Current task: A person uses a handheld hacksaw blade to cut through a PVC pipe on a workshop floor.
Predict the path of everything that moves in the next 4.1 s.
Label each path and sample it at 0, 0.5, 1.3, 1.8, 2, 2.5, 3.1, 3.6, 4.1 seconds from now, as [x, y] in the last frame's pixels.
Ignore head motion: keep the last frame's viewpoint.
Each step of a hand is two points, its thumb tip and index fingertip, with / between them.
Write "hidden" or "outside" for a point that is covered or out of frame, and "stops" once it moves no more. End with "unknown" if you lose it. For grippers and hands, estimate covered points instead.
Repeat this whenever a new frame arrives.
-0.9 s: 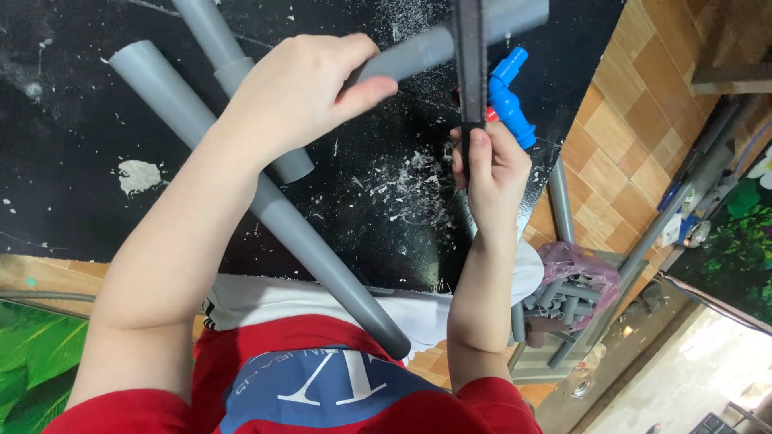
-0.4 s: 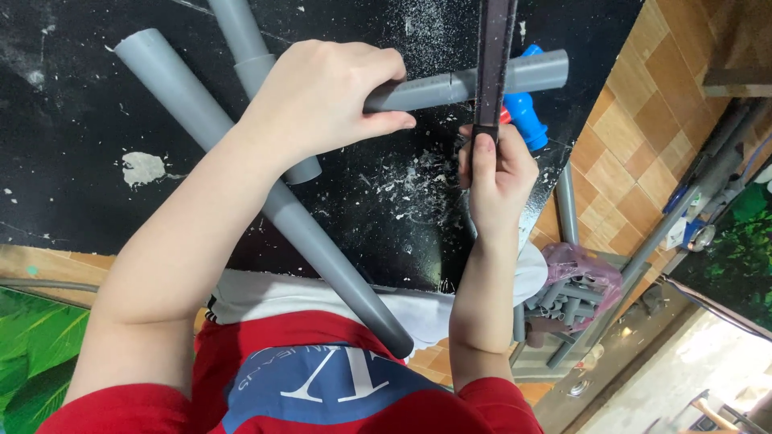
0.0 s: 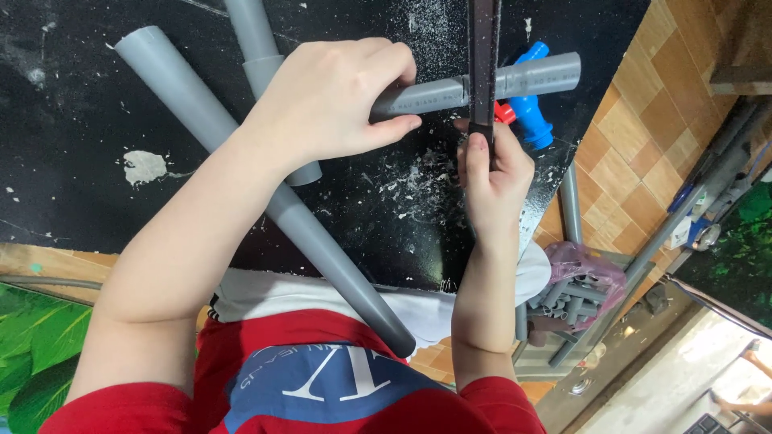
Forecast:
short thin gray PVC pipe: [461, 90] [456, 82] [442, 82] [442, 81] [443, 80] [440, 79] [439, 79] [436, 80] [432, 80]
black hacksaw: [482, 75] [469, 80] [453, 87] [451, 86] [453, 86] [450, 83] [451, 90] [490, 92] [446, 93]
left hand: [407, 111]/[393, 84] [394, 104]/[391, 78] [390, 104]/[383, 76] [402, 114]/[386, 77] [401, 106]/[387, 78] [403, 104]/[386, 81] [395, 106]/[388, 81] [387, 104]/[386, 79] [387, 106]/[384, 80]
right hand: [473, 137]/[462, 124] [464, 139]/[458, 125] [452, 138]/[463, 143] [452, 133]/[467, 144] [454, 132]/[468, 145] [447, 128]/[464, 135] [447, 132]/[458, 143] [479, 143]/[474, 141] [453, 142]/[459, 149]

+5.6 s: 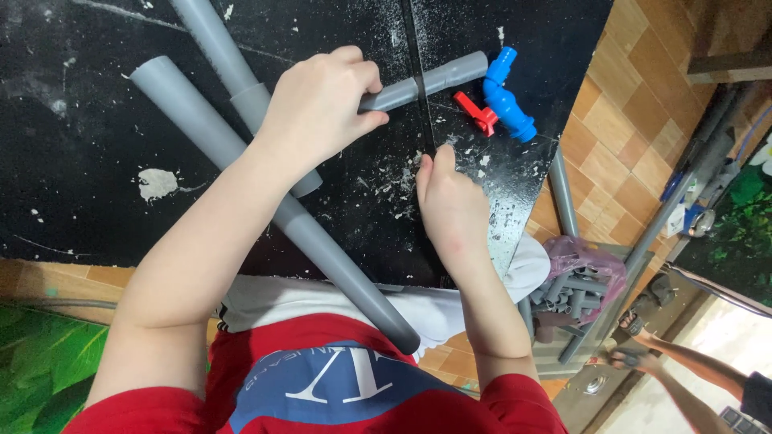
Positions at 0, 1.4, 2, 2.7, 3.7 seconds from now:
short thin gray PVC pipe: [408, 90] [412, 100] [404, 69] [399, 63] [410, 68]
black hacksaw: [425, 108] [429, 108] [435, 133] [422, 102] [433, 104]
left hand: [371, 117]/[366, 97] [377, 122]/[370, 102] [369, 95]/[360, 75] [365, 93]/[352, 74] [377, 98]/[367, 78]
right hand: [430, 161]/[443, 163] [431, 157]/[444, 159] [456, 245]/[471, 223] [443, 210]/[457, 200] [452, 210]/[463, 202]

